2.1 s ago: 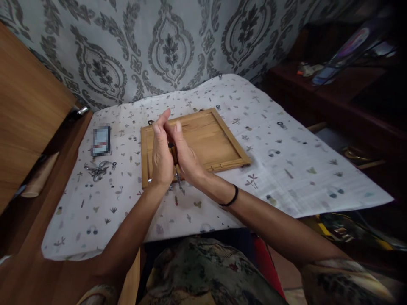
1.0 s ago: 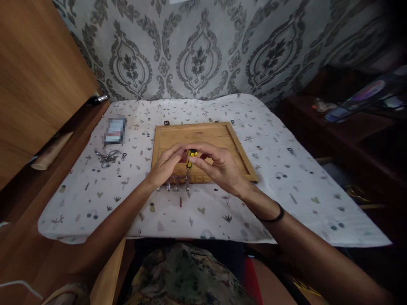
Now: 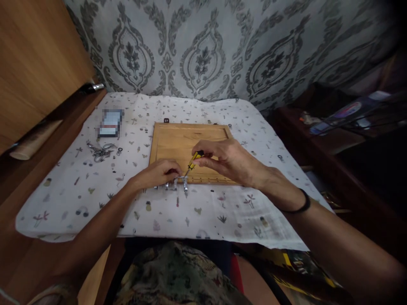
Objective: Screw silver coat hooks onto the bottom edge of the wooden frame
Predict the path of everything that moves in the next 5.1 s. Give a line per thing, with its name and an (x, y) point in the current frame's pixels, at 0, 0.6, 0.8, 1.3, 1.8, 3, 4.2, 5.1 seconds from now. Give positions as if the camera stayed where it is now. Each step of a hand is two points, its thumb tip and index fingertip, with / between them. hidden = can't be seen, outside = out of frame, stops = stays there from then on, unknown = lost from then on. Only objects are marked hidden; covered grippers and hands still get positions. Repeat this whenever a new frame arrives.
yellow and black screwdriver: (194, 161) (195, 162) (194, 162) (193, 162) (193, 162) hidden (225, 162) (228, 160)
left hand: (177, 174)/(181, 177) (176, 175)/(180, 178) (176, 174)/(180, 178) (177, 175)/(181, 178) (177, 175)/(181, 177) (218, 131)/(220, 145) (236, 119)/(223, 152) (233, 117)/(224, 157)
right hand: (190, 159)/(193, 158) (189, 158)/(196, 161) (193, 159)/(191, 161) (187, 160)/(193, 160) (188, 160)/(194, 160) (187, 169)/(198, 171) (201, 161)/(198, 164) (201, 162)/(199, 165)

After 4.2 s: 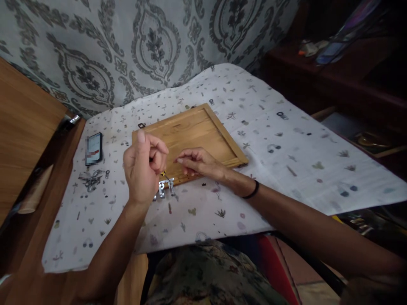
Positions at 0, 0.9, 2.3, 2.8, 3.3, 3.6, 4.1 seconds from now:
yellow and black screwdriver: (160, 170) (162, 168) (161, 167) (129, 175) (132, 168) (151, 164) (178, 168)
left hand: (138, 124)/(165, 155) (136, 122)/(165, 163) (135, 123)/(159, 167) (91, 134)/(128, 161) (99, 134)/(127, 152) (120, 150)/(149, 149) (151, 180)/(153, 177)
right hand: (173, 162)/(175, 164) (174, 163)/(176, 166) (174, 163)/(176, 166) (172, 164)/(175, 165) (163, 172)/(159, 169) (146, 171)/(155, 170) (163, 172)/(167, 170)

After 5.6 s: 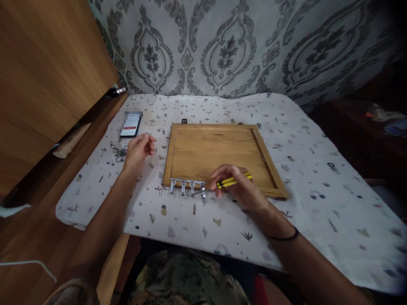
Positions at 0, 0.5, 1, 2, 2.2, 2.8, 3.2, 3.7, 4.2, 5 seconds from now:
yellow and black screwdriver: (226, 182) (230, 182) (233, 181) (246, 171) (250, 169) (258, 172) (250, 171) (231, 169) (229, 170) (224, 188)
silver coat hook: hidden hidden hidden (168, 151) (187, 155) (211, 172) (217, 171) (217, 176) (214, 173) (213, 187)
left hand: (151, 130)/(154, 141) (112, 126)/(120, 134) (131, 148)/(134, 147) (171, 148)/(163, 147) (192, 162)/(183, 160) (213, 176)/(211, 170) (210, 175)/(210, 171) (213, 180)/(219, 169) (192, 148)/(190, 149) (206, 182)/(207, 186)
right hand: (231, 167)/(213, 180) (229, 164)/(212, 179) (231, 162)/(214, 177) (252, 151)/(226, 167) (262, 146)/(231, 163) (238, 158)/(232, 166) (226, 164)/(224, 171) (215, 174)/(213, 174) (214, 175)/(218, 178) (208, 192)/(213, 194)

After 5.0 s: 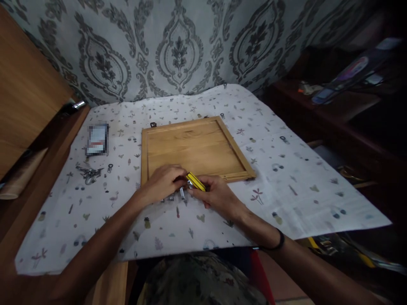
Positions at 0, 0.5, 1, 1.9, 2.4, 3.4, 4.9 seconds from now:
yellow and black screwdriver: (198, 184) (207, 171) (201, 178) (199, 181) (198, 181) (236, 160) (219, 168)
right hand: (184, 192)/(190, 192) (200, 173)/(205, 178) (192, 180)/(192, 183) (194, 182)/(195, 185) (195, 181)/(194, 184) (228, 155)/(216, 168) (205, 167)/(205, 175)

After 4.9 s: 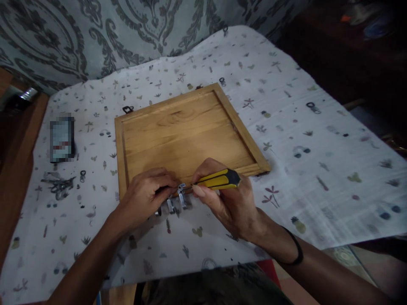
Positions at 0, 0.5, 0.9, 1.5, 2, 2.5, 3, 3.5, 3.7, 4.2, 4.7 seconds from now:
yellow and black screwdriver: (213, 180) (213, 185) (211, 183) (203, 180) (186, 191) (196, 174) (205, 167) (208, 165) (209, 164) (207, 167) (205, 170)
silver coat hook: hidden hidden hidden hidden hidden hidden (68, 182) (56, 185) (68, 179) hidden hidden
left hand: (174, 185)/(179, 192) (173, 186)/(178, 192) (174, 185)/(179, 191) (166, 179)/(174, 183) (103, 173)/(110, 175) (48, 186)/(60, 184) (71, 183)/(72, 178) (49, 181)/(54, 172) (53, 176)/(57, 166) (63, 182)/(69, 177) (74, 183)/(79, 182)
right hand: (189, 183)/(192, 190) (189, 186)/(191, 191) (185, 187)/(189, 193) (180, 184)/(190, 194) (161, 209)/(184, 211) (170, 183)/(193, 186) (182, 176)/(197, 187) (187, 170)/(194, 181) (190, 169)/(198, 181) (184, 172)/(195, 182) (183, 173)/(194, 187)

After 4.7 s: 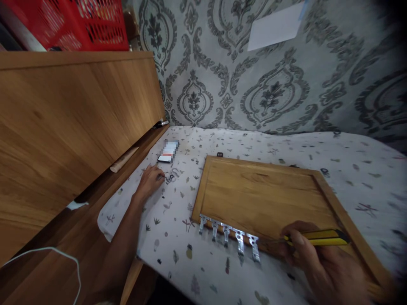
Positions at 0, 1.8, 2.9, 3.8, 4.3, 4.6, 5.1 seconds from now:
left hand: (162, 178)/(165, 179) (148, 165)/(146, 164) unknown
right hand: (285, 227)/(283, 248) (286, 226)/(289, 252) (287, 230)/(288, 254) (288, 232)/(290, 255) (286, 226)/(293, 258) (287, 229)/(293, 259) (287, 226)/(289, 254)

